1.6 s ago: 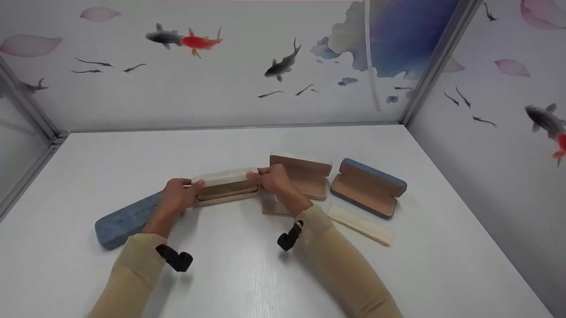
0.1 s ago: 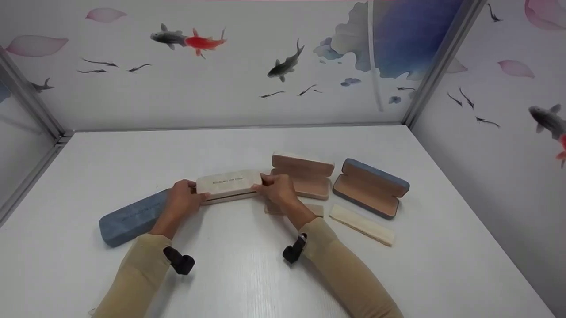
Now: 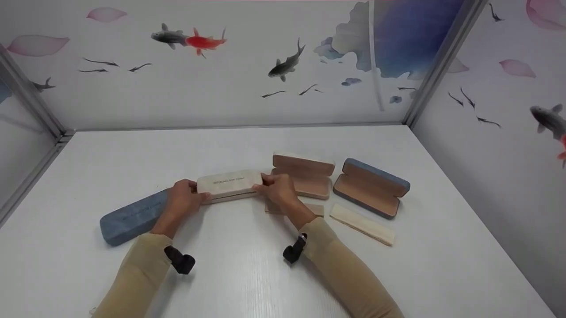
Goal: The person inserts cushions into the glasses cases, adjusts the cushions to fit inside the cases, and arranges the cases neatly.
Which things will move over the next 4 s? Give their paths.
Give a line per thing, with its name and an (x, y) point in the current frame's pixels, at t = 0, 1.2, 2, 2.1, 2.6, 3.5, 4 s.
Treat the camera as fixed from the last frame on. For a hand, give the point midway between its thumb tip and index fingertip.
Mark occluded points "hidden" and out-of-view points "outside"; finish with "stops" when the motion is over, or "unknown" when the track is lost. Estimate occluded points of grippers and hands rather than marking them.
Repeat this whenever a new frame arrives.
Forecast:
left hand: (208, 191) (208, 185) (225, 180) (232, 182) (260, 195) (274, 201) (274, 208)
right hand: (261, 181) (262, 180) (281, 179) (287, 182) (309, 194) (322, 204) (321, 210)

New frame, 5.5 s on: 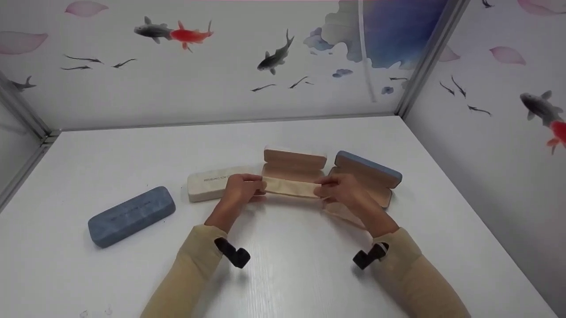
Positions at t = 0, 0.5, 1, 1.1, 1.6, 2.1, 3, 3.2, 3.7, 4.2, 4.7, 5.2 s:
tan folded cloth cushion: (291, 187) (292, 179) stops
left hand: (269, 182) (270, 170) (271, 167) (271, 166) (273, 165) (271, 165) (265, 158) (267, 149) (275, 149) (278, 154) (276, 151) (273, 152)
right hand: (318, 188) (322, 179) (323, 172) (323, 171) (323, 171) (322, 172) (329, 168) (331, 165) (328, 159) (323, 159) stops

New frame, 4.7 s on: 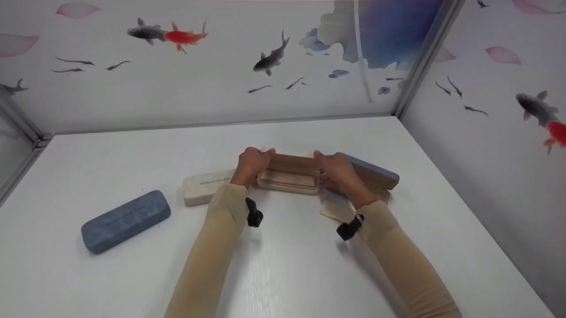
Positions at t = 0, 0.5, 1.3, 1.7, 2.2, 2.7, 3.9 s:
left hand: (273, 153) (270, 154) (268, 158) (267, 164) (266, 167) (266, 171) (268, 176)
right hand: (322, 158) (319, 159) (320, 164) (320, 168) (320, 171) (319, 175) (316, 181)

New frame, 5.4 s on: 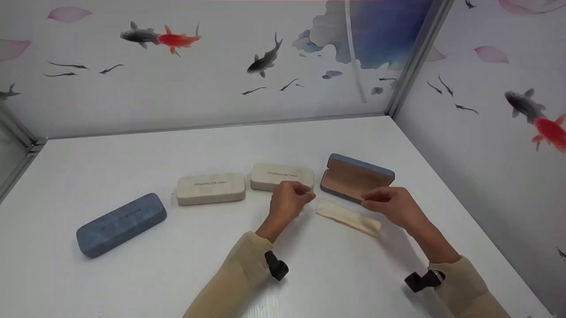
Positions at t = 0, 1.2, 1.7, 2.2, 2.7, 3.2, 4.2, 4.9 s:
cream folded cloth cushion: (348, 219) (350, 219) (348, 211) (351, 195) (355, 188) stops
left hand: (316, 194) (326, 203) (323, 196) (326, 184) (330, 176) (334, 172) (331, 171) (330, 158)
right hand: (365, 200) (376, 225) (375, 214) (377, 199) (384, 190) (385, 188) (382, 193) (399, 183)

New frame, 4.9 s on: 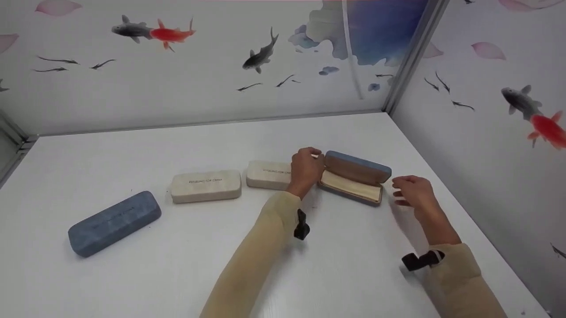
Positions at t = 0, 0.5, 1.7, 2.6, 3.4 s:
left hand: (326, 156) (338, 158) (333, 159) (330, 164) unknown
right hand: (396, 180) (394, 168) (381, 177) (383, 181) (383, 186)

